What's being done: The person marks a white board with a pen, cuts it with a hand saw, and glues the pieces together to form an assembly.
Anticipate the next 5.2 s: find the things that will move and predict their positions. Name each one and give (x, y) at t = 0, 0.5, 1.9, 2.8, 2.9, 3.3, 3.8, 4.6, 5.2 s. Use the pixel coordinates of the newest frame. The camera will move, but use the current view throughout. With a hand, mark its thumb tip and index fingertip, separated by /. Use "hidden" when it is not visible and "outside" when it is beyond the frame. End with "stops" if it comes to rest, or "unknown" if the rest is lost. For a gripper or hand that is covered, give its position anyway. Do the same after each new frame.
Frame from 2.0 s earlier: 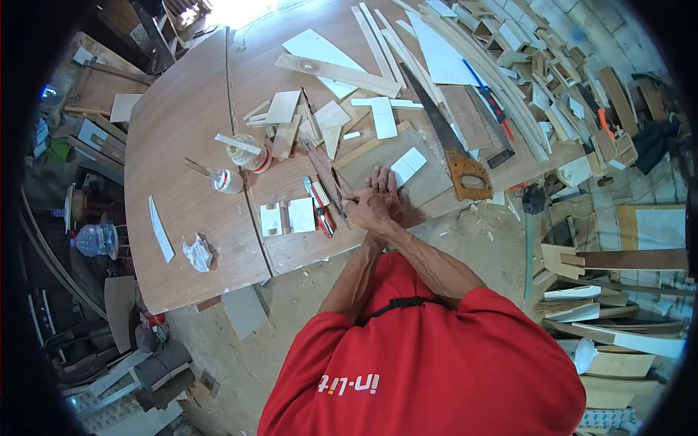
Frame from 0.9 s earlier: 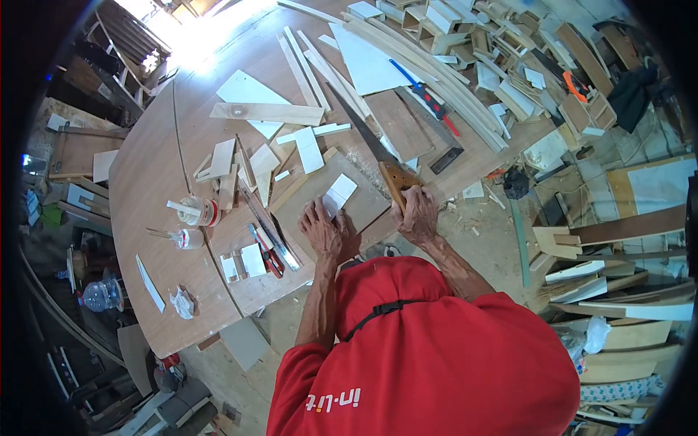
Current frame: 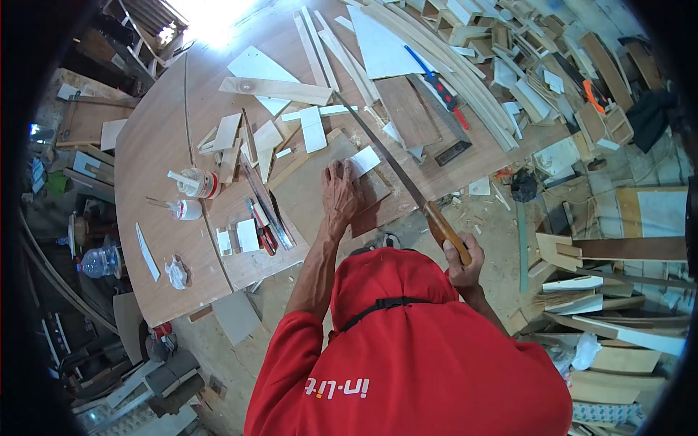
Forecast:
hand saw with wooden handle: (412, 190) (410, 227) (425, 224) (425, 233) stops
small white board: (360, 165) (367, 161) (370, 157) stops
left hand: (355, 183)/(347, 161) (359, 180)/(355, 158) (360, 159)/(356, 155) stops
right hand: (448, 241)/(456, 250) (441, 282)/(444, 288) (448, 279)/(454, 256) (446, 286)/(452, 263) stops

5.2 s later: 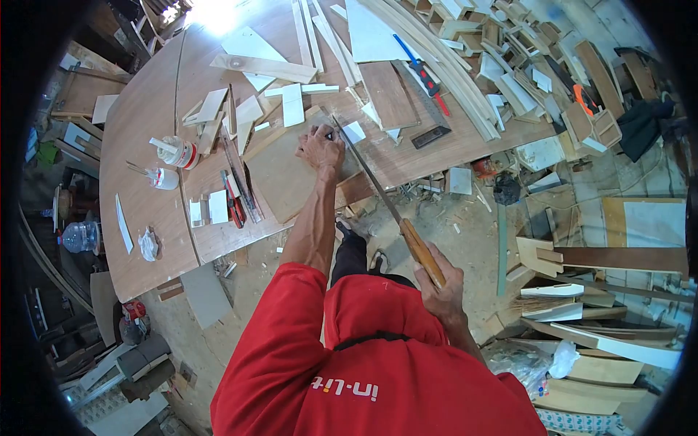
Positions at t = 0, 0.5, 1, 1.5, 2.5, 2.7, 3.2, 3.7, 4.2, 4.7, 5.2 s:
left hand: (334, 134)/(331, 132) (334, 134)/(333, 133) (336, 137)/(333, 134) (335, 135)/(333, 132) (335, 144)/(332, 134) stops

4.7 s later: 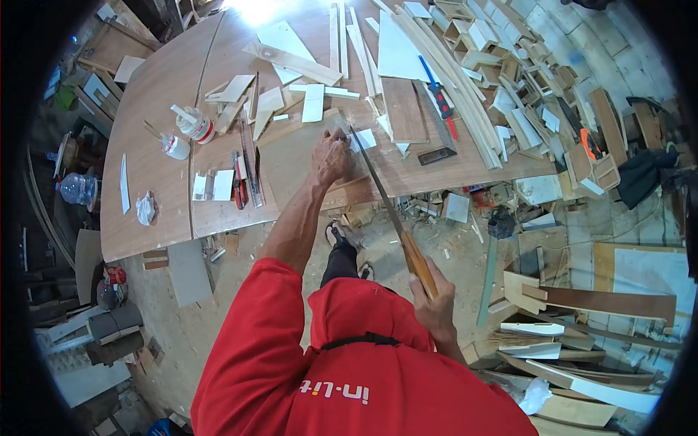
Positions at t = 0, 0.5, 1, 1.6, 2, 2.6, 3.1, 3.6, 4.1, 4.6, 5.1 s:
hand saw with wooden handle: (395, 216) (389, 205) (393, 213) (394, 213) (387, 203) (392, 203) (398, 217) (393, 207) (393, 199) (401, 215) (399, 214)
right hand: (413, 274)/(421, 251) (411, 269)/(418, 247) (412, 274)/(419, 252) (412, 269)/(420, 250) (405, 261)/(413, 239) (413, 267)/(420, 247) (418, 269)/(424, 248) (417, 265)/(422, 245) (419, 261)/(422, 243) (422, 268)/(427, 248) (422, 269)/(427, 248)

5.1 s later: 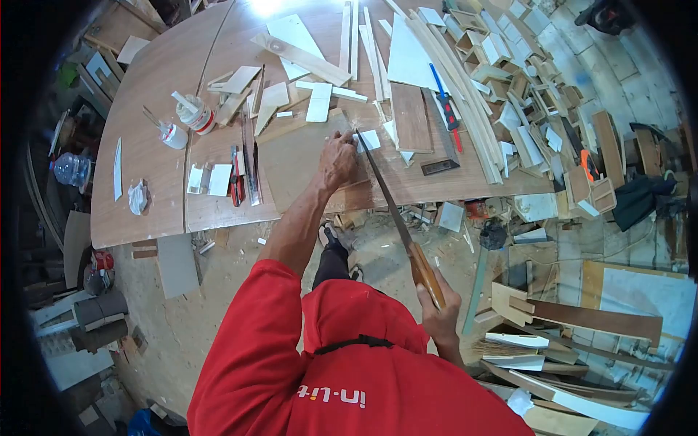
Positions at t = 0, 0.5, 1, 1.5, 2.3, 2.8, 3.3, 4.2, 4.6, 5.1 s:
hand saw with wooden handle: (401, 226) (395, 215) (396, 212) (402, 228) (399, 224) (395, 210) (403, 222) (397, 214) (403, 228) (397, 216)

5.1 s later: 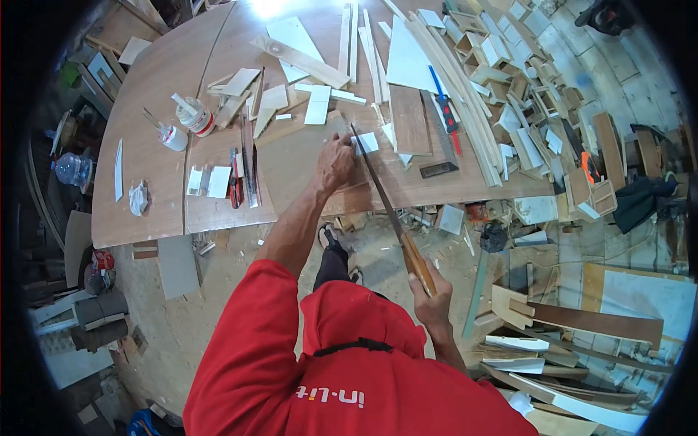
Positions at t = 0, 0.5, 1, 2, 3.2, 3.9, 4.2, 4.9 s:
hand saw with wooden handle: (394, 219) (398, 221) (402, 234) (393, 217) (396, 224) (401, 230) (398, 225) (395, 226)

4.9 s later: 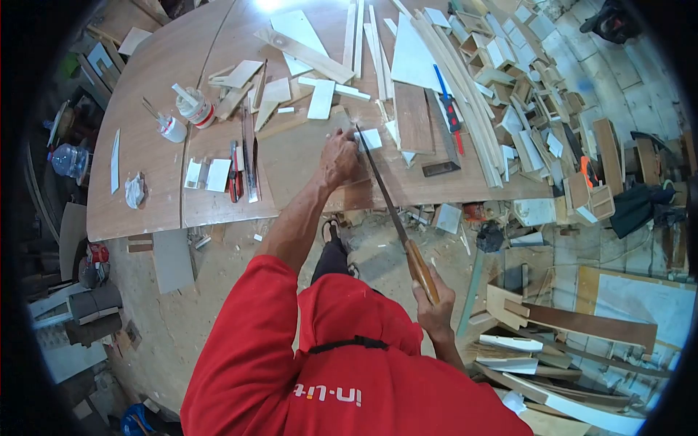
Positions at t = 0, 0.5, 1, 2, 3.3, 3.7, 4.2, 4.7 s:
hand saw with wooden handle: (398, 225) (397, 217) (406, 230) (396, 214) (395, 212) (395, 214) (402, 233) (391, 207)
right hand: (419, 287)/(426, 266) (419, 281)/(423, 260) (423, 285)/(428, 267) (414, 276)/(423, 256) (414, 277)/(420, 259) (414, 277)/(421, 258) (415, 287)/(422, 269) (408, 265)/(416, 245)

